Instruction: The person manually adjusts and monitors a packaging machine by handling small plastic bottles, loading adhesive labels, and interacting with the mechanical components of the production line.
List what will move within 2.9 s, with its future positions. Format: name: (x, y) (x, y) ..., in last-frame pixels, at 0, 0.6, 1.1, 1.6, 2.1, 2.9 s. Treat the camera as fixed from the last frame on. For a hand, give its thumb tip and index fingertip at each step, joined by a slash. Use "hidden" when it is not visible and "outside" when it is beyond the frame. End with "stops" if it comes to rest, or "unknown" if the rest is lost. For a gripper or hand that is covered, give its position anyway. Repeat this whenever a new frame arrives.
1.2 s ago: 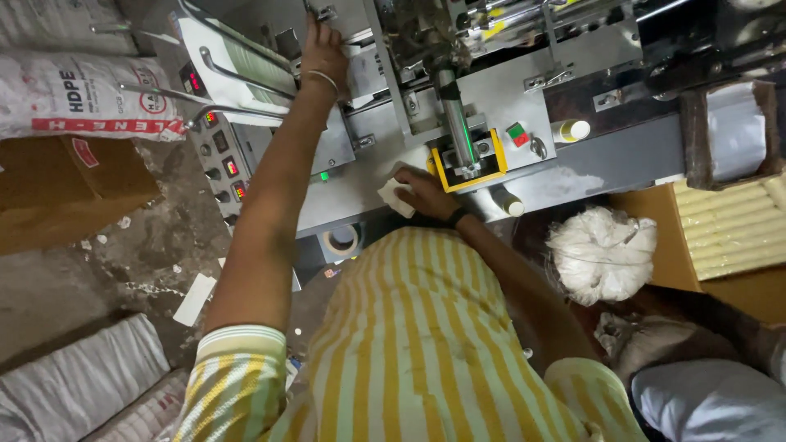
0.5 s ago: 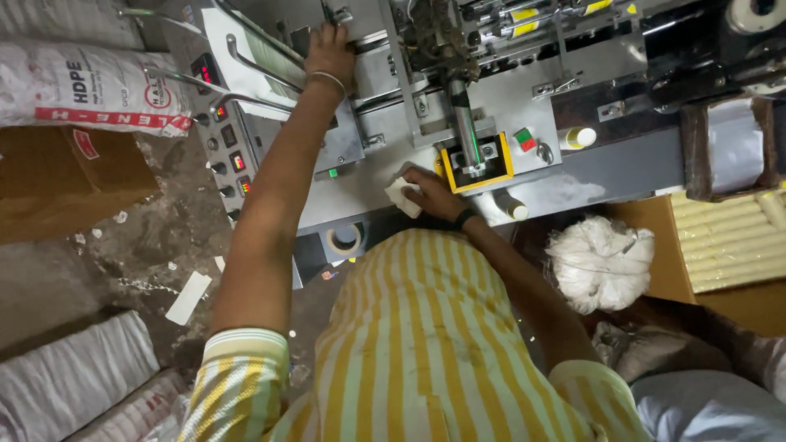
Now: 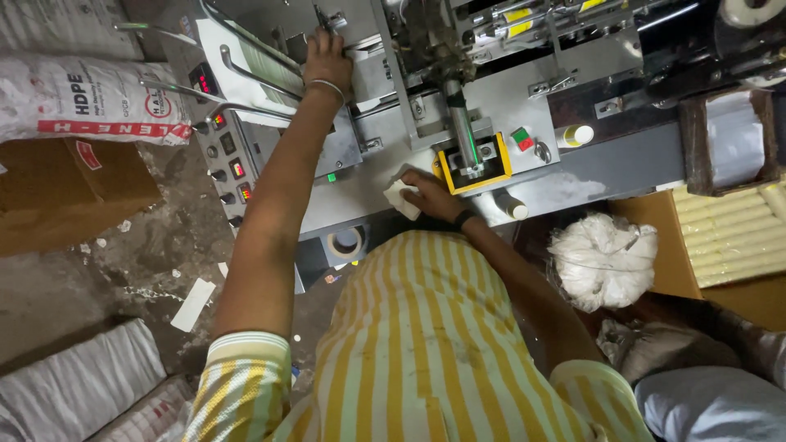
small white and yellow paper label: (402, 199) (401, 197) (402, 198) (397, 200) (399, 187) (558, 238)
left hand: (343, 79)/(337, 61) (347, 72)/(338, 53) (353, 89)/(345, 51) (384, 203)/(378, 189) (386, 185)/(384, 184) (479, 177)/(473, 173)
right hand: (402, 193)/(399, 183) (401, 192)/(399, 182) (401, 193)/(398, 184) (396, 195)/(390, 185) (402, 184)/(398, 177) (563, 233)/(554, 228)

